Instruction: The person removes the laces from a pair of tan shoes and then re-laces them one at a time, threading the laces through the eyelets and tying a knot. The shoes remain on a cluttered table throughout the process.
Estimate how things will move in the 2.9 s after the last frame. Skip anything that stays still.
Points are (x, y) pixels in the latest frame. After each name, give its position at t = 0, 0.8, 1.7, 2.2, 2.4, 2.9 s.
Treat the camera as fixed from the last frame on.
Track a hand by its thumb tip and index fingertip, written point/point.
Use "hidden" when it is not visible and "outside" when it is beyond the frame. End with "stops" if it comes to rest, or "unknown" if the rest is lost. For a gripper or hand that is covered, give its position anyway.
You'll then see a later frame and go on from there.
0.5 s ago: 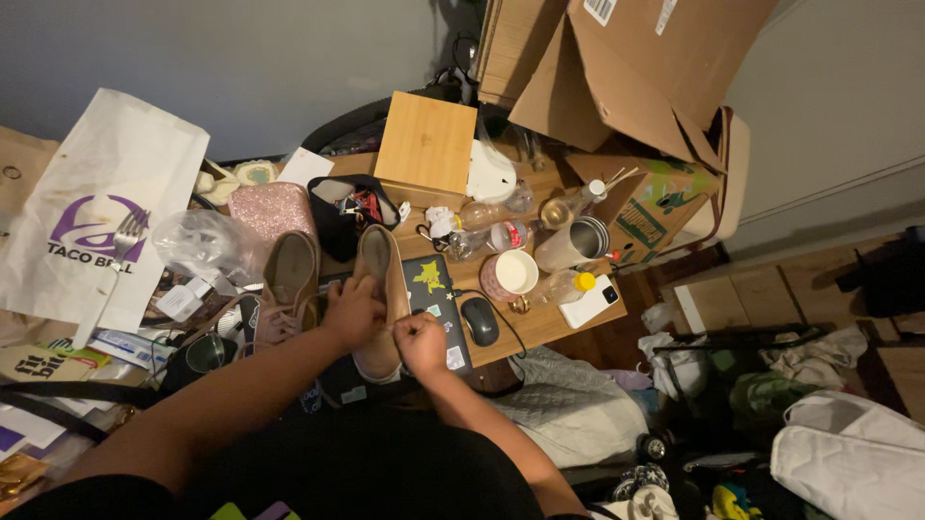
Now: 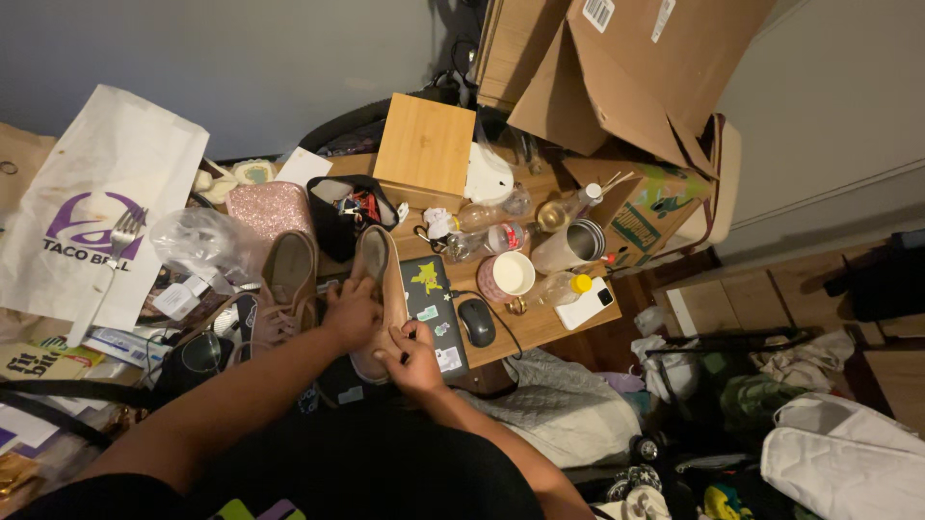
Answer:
tan shoe: (376, 300) (373, 298) (356, 300) (361, 306) stops
tan shoelace: (387, 335) (388, 305) (364, 299) (368, 310) stops
left hand: (379, 326)/(379, 321) (378, 321)/(376, 312) (363, 303)/(359, 296) (358, 310)/(359, 300) (355, 320)/(361, 317) (340, 323)/(364, 308)
right hand: (378, 355)/(390, 328) (391, 297)/(398, 304) (362, 320)/(359, 313) (377, 313)/(374, 313) (365, 320)/(364, 322) (363, 325)/(361, 326)

